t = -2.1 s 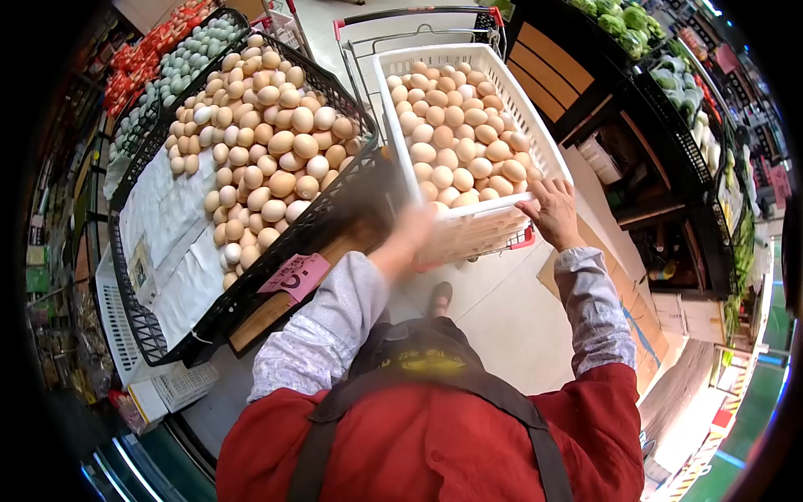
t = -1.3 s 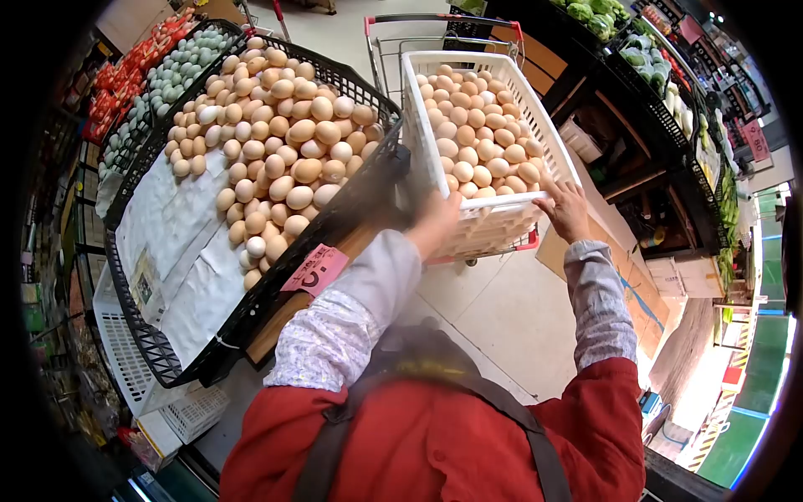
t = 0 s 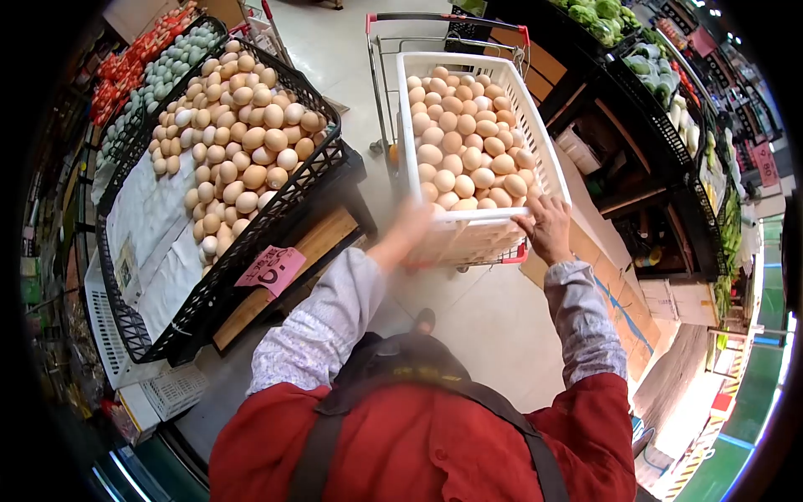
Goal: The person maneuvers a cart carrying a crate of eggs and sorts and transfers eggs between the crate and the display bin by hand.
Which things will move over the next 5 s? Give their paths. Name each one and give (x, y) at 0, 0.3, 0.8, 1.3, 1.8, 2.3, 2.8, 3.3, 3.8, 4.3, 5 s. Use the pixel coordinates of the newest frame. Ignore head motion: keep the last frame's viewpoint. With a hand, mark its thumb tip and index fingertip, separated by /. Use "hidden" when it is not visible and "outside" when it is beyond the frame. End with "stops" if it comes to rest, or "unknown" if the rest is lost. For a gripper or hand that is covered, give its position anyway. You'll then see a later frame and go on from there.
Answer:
metal shopping cart with red trim: (452, 136) (443, 154) (449, 201) (475, 250) (478, 272) (488, 275) (509, 252) stops
white plastic crate of eggs: (474, 148) (465, 180) (457, 235) (468, 266) (467, 293) (472, 294) (499, 267) stops
left hand: (430, 202)/(426, 202) (400, 244)/(400, 238) (361, 300)/(371, 291) (365, 302)/(370, 297) (357, 306)/(370, 296) (357, 300)/(369, 269) (410, 328)/(424, 308) (429, 319)/(440, 297) (449, 304)/(451, 289) (448, 299)/(453, 280) (454, 295)/(455, 282)
right hand: (513, 217)/(530, 205) (483, 267)/(506, 259) (436, 341)/(463, 337) (426, 370)/(451, 369) (406, 383)/(428, 392) (407, 387)/(423, 390) (437, 352)/(464, 338) (442, 329)/(473, 321) (456, 314)/(486, 309) (453, 313)/(483, 304) (457, 313)/(480, 306)

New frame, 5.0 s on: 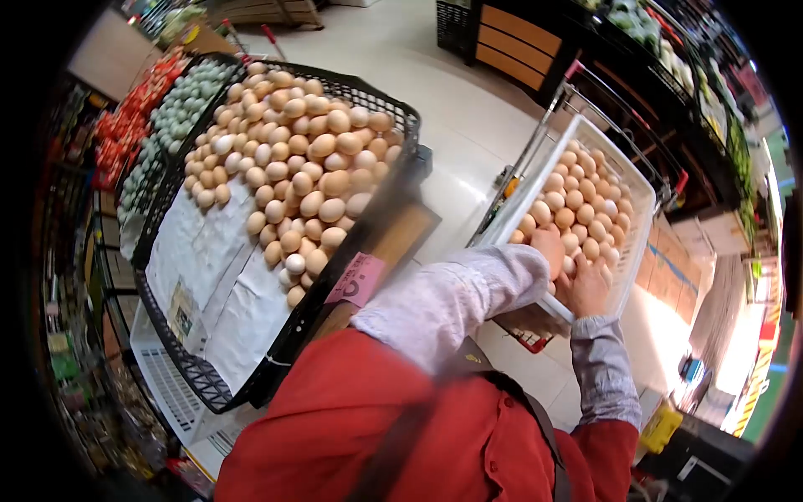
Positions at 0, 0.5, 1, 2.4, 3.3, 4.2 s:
handful of brown eggs: (550, 232) (547, 229) (558, 238) (240, 333) (242, 312) (242, 312)
handful of brown eggs: (590, 267) (587, 264) (586, 267) (240, 284) (292, 280) (292, 280)
left hand: (548, 258)/(545, 247) (547, 274)/(547, 252) (553, 274)/(548, 249) (250, 338)/(243, 322) (244, 288)/(241, 269) (555, 232)/(551, 223)
right hand: (561, 270)/(578, 259) (557, 270)/(574, 263) (557, 272)/(573, 265) (236, 307)/(245, 287) (331, 266)/(345, 247) (567, 259)/(589, 239)

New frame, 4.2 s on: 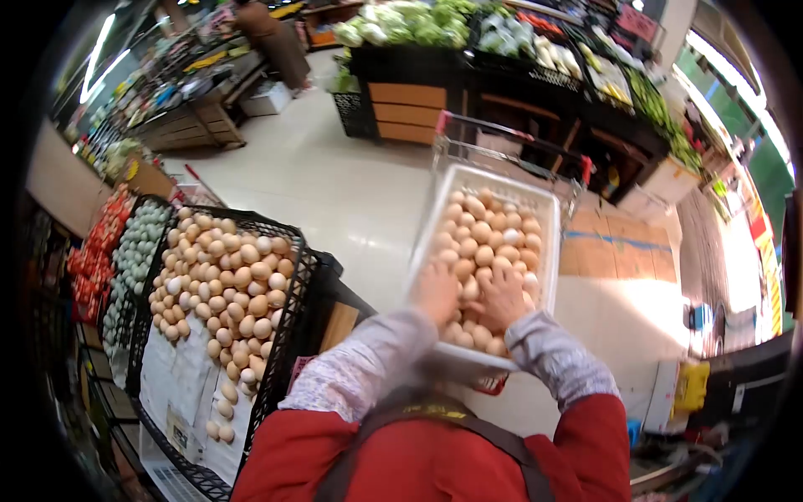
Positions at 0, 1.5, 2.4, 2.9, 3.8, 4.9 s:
handful of brown eggs: (442, 270) (447, 269) (210, 410) (229, 428) hidden (229, 412)
handful of brown eggs: (499, 279) (490, 283) (211, 389) (221, 400) hidden (242, 393)
left hand: (454, 287)/(449, 279) (458, 297)/(451, 285) (225, 420)/(221, 407) (246, 433)/(238, 422) (351, 319)/(347, 302) (463, 240)/(463, 241)
right hand: (471, 306)/(485, 280) (470, 292)/(489, 284) (218, 395)/(215, 376) (243, 419)/(240, 402) (469, 271)/(475, 246) (471, 262)/(467, 248)

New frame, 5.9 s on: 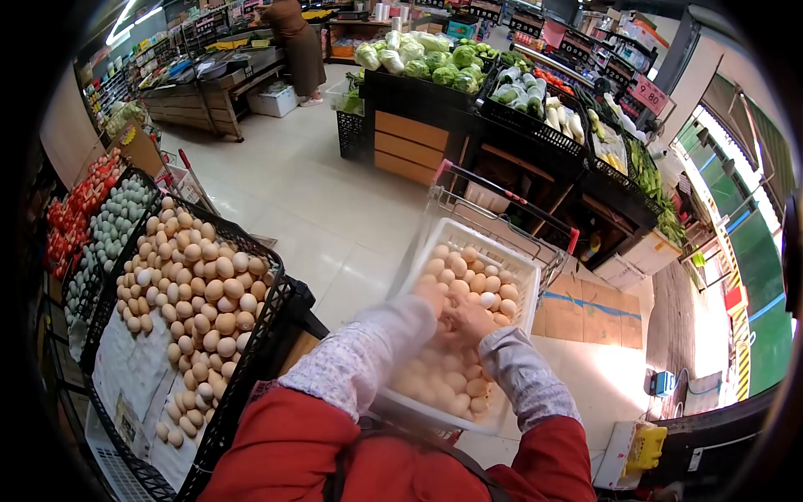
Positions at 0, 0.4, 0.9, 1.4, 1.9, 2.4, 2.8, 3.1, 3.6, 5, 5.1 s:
handful of pale brown eggs: (435, 292) (439, 287) (290, 340) (169, 450) (189, 453) (194, 452) (191, 452) (191, 452) hidden hidden hidden
handful of brown eggs: hidden (462, 312) (447, 316) (442, 319) (437, 310) (436, 300) (326, 316) (159, 385) (167, 401) (173, 414) hidden
left hand: (438, 298)/(438, 294) (446, 295)/(448, 293) (293, 357)/(300, 336) (173, 450)/(167, 446) (200, 454)/(187, 449) (193, 451)/(182, 441) (165, 439)/(157, 432) (169, 434)/(158, 422) (180, 444)/(173, 431) (157, 395)/(153, 387) (189, 385)/(187, 378)
right hand: (444, 332)/(438, 309) (443, 329)/(437, 313) (438, 333)/(432, 310) (431, 329)/(432, 310) (422, 326)/(432, 309) (420, 314)/(433, 302) (342, 280)/(339, 288) (142, 397)/(156, 393) (149, 406)/(161, 400) (285, 349)/(284, 339) (396, 329)/(404, 318)

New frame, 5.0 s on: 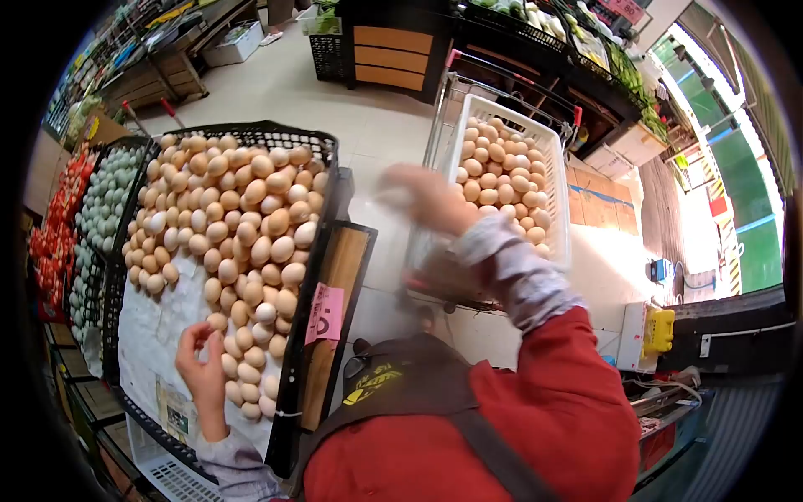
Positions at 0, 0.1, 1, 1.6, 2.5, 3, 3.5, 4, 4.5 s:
handful of brown eggs: hidden hidden (495, 170) (502, 138) (519, 137) (517, 146) (223, 324) (217, 409) (212, 395)
handful of brown eggs: hidden hidden (531, 173) (529, 178) (529, 181) (522, 187) (422, 166) (246, 375) (256, 389)
left hand: (214, 335)/(206, 327) (265, 291)/(260, 282) (500, 193)/(504, 185) (520, 159)/(511, 156) (538, 163)/(528, 147) (536, 147)/(531, 145) (211, 328)/(221, 324) (221, 402)/(221, 413) (216, 391)/(214, 399)
right hand: (384, 200)/(381, 189) (470, 176)/(473, 167) (512, 195)/(515, 185) (512, 196)/(511, 184) (508, 198)/(510, 192) (506, 205)/(509, 188) (425, 179)/(413, 161) (261, 380)/(257, 371) (275, 394)/(274, 388)

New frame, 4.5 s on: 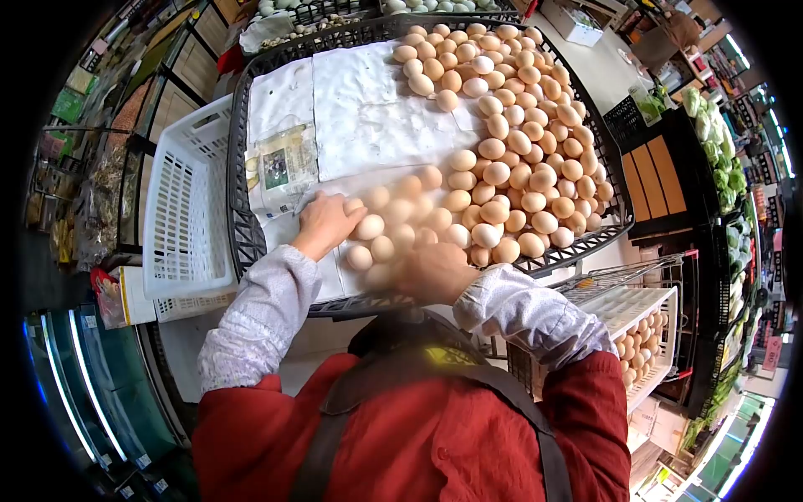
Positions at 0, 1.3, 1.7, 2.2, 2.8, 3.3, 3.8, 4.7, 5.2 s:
handful of brown eggs: (353, 208) (385, 206) hidden hidden hidden hidden hidden hidden hidden
handful of pale brown eggs: hidden hidden hidden (627, 355) (625, 355) (625, 359) (629, 363) (631, 258) (332, 230)
handful of brown eggs: hidden hidden hidden (637, 377) (637, 384) (640, 386) (639, 382) (621, 391) (615, 383)
left hand: (362, 212)/(342, 209) (361, 183)/(360, 166) (597, 276)/(604, 269) (623, 372)/(626, 364) (617, 370)/(619, 363) (618, 377)/(620, 363) (629, 376)/(629, 364) (644, 258)/(623, 252) (340, 239)/(325, 236)
right hand: (411, 284)/(413, 277) (464, 221)/(474, 203) (644, 349)/(644, 349) (630, 375)/(630, 374) (621, 389)/(630, 378) (629, 386)/(630, 386) (626, 388)/(628, 382) (614, 386)/(623, 369) (603, 386)/(610, 382)

